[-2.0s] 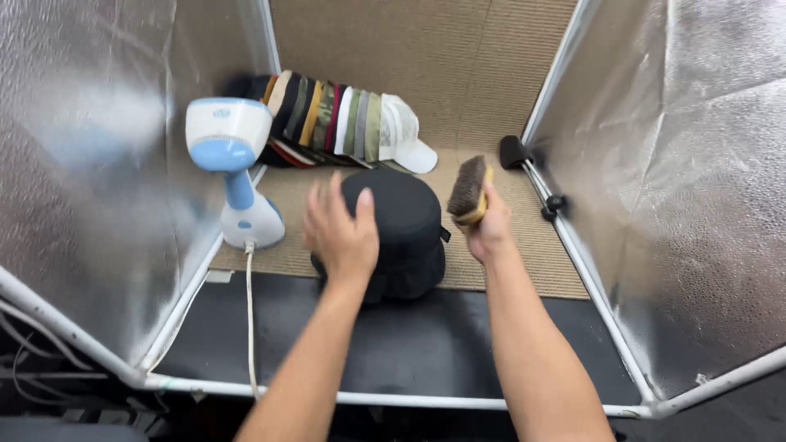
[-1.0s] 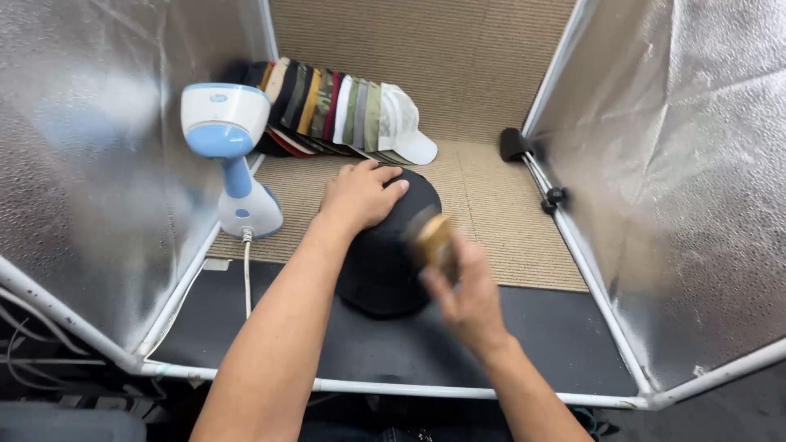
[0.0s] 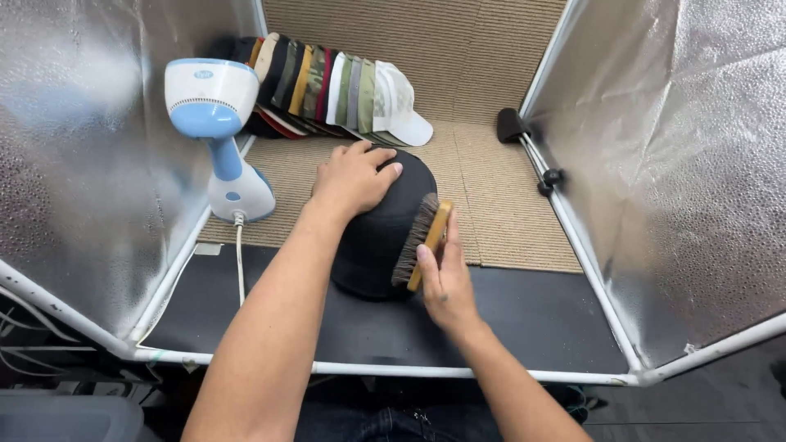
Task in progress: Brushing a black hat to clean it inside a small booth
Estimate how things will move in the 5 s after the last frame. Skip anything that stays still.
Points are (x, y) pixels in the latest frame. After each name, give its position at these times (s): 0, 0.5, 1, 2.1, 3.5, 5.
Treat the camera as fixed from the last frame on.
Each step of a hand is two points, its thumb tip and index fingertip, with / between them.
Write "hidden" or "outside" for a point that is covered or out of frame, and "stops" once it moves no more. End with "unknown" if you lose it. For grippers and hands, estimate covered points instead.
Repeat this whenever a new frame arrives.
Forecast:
wooden bristle brush: (422, 242) (447, 234) (434, 238) (436, 227) (446, 225) (424, 244)
left hand: (397, 163)/(393, 153) (394, 165)/(391, 155) (393, 161)/(391, 151) (388, 161)/(377, 150) stops
right hand: (422, 247)/(457, 209) (456, 223)/(453, 211) (428, 226)/(424, 229) (438, 223)/(468, 216) (450, 209)/(463, 195) (427, 231)/(445, 223)

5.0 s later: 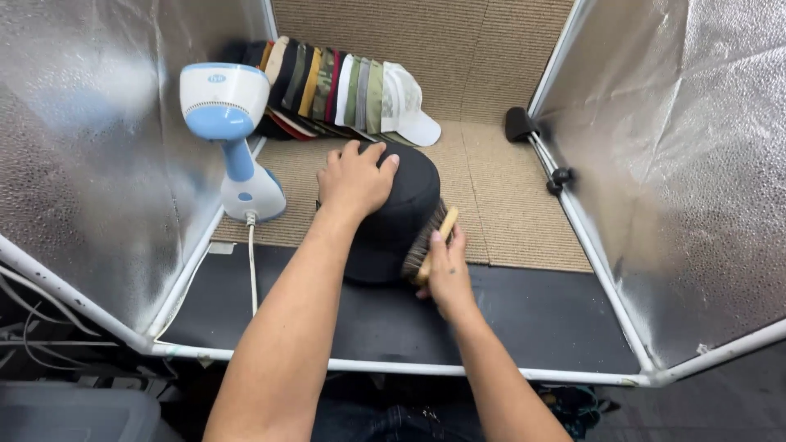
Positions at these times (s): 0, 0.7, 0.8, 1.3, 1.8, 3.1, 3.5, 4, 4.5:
wooden bristle brush: (431, 243) (425, 252) (451, 232) (453, 202) (451, 224) (467, 221) (453, 231) (482, 228) (455, 212)
right hand: (434, 230)/(452, 222) (413, 248)/(457, 234) (443, 228)/(491, 218) (469, 186)/(469, 179) (445, 205)/(446, 207) (455, 231)/(491, 203) (437, 249)/(477, 213) (487, 249)/(490, 216) (457, 216)/(478, 186)

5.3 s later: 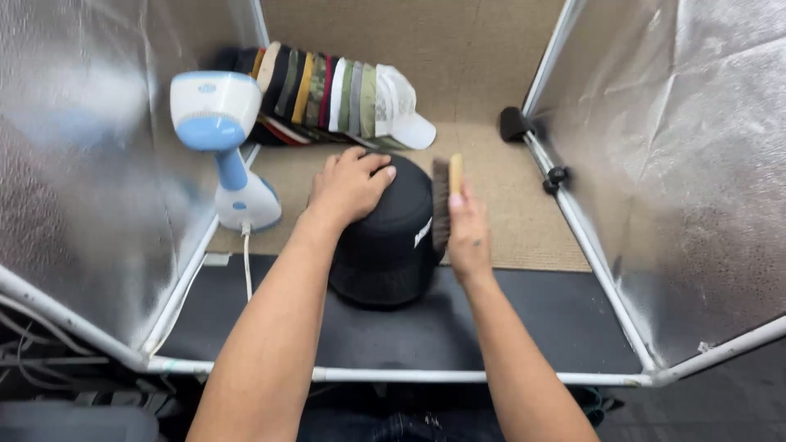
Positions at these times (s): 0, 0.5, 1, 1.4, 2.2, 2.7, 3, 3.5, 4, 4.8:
wooden bristle brush: (447, 203) (447, 244) (442, 184) (438, 242) (444, 160) (456, 243) (390, 252) (467, 216) (438, 258) (449, 238)
left hand: (390, 168)/(387, 159) (387, 167)/(386, 159) (387, 168)/(384, 160) (387, 168)/(385, 160) (355, 227)/(322, 208) (348, 173)/(345, 158) (389, 173)/(390, 165) (390, 169)/(390, 159) (389, 170)/(389, 162) (382, 170)/(383, 161)
right hand: (455, 192)/(463, 179) (440, 228)/(437, 235) (456, 171)/(446, 176) (443, 229)/(448, 224) (457, 151)/(438, 150) (470, 239)/(472, 227) (387, 282)/(410, 233) (451, 225)/(487, 201) (450, 263)/(443, 240) (447, 219)/(448, 214)

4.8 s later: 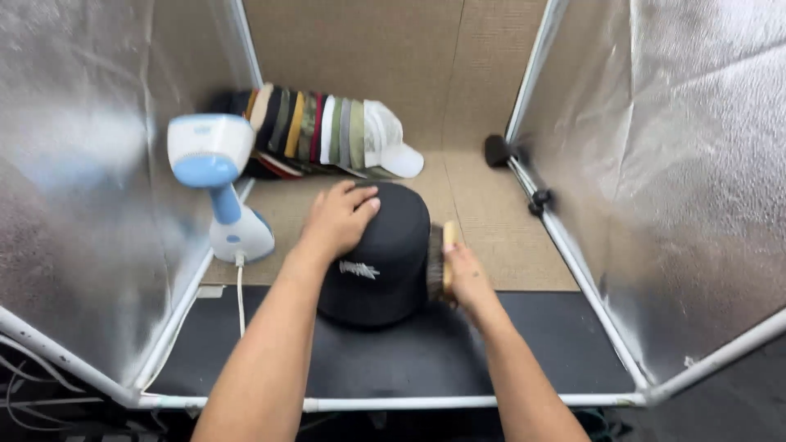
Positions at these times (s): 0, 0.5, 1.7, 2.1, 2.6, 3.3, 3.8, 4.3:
wooden bristle brush: (442, 262) (442, 247) (439, 267) (350, 212) (316, 218) (386, 173) (324, 203) (324, 229)
left hand: (374, 199)/(375, 191) (335, 207)/(326, 193) (351, 196)/(343, 182) (336, 235)/(308, 216) (356, 248)/(319, 217) (361, 246)/(313, 213) (360, 249)/(316, 218) (361, 251)/(324, 221)
right hand: (439, 243)/(441, 239) (456, 238)/(449, 229) (430, 245)/(431, 249) (359, 227)/(354, 205) (319, 231)/(325, 216) (382, 167)/(389, 172) (322, 209)/(336, 204) (332, 242)/(331, 223)

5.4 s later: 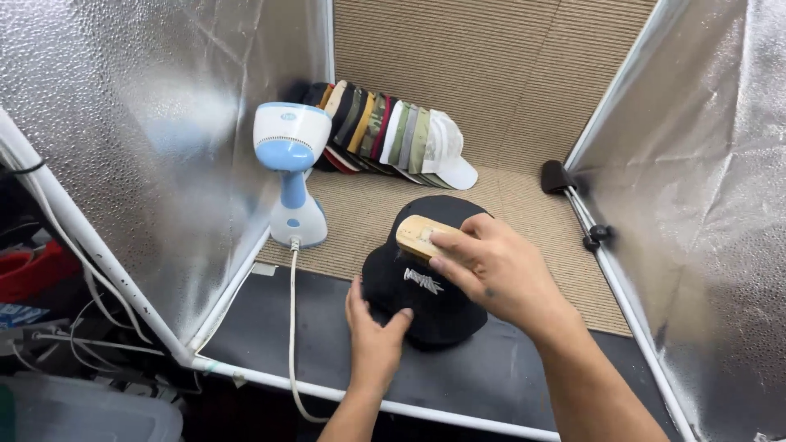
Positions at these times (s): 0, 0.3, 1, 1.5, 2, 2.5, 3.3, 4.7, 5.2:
wooden bristle brush: (430, 241) (410, 215) (451, 188) (458, 206) (506, 225) (542, 243) (428, 244) (460, 192) (525, 259)
left hand: (405, 311)/(356, 280) (402, 316)/(393, 312) (403, 322)/(401, 318) (402, 324)/(399, 314) (402, 327)/(398, 322) (403, 328)/(401, 328) (411, 331)/(409, 322) (415, 333)/(406, 314) (408, 335)/(399, 319)
right hand: (436, 263)/(434, 239) (414, 221)/(414, 210) (445, 181)/(463, 195) (464, 202)/(459, 199) (515, 240)/(518, 225) (545, 246)/(555, 241) (447, 260)/(446, 238) (472, 197)/(475, 186) (546, 254)/(546, 242)

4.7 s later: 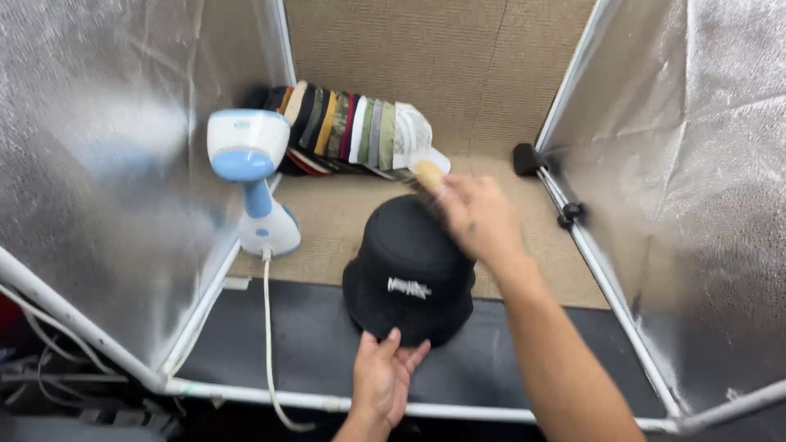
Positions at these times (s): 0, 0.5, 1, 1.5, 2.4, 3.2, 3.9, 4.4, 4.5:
black bucket hat: (410, 270) (411, 272) (402, 272) (410, 262) (414, 252) (414, 252) (406, 261) stops
wooden bristle brush: (430, 187) (503, 248) (483, 204) (490, 268) (472, 286) (492, 234) (450, 267) (447, 302) (463, 285)
left hand: (398, 332)/(389, 314) (392, 335)/(383, 319) (370, 332)/(338, 303) (368, 229)/(347, 213) (413, 202)/(412, 191) (402, 207)/(400, 192) (414, 202)/(400, 189) (408, 207)/(400, 196) (406, 206)/(397, 195)
right hand: (442, 191)/(446, 180) (521, 241)/(522, 229) (502, 198)/(478, 196) (511, 265)/(499, 262) (474, 282)/(505, 280) (509, 222)/(510, 219) (457, 269)/(480, 251) (456, 290)/(466, 286) (473, 281)/(487, 273)

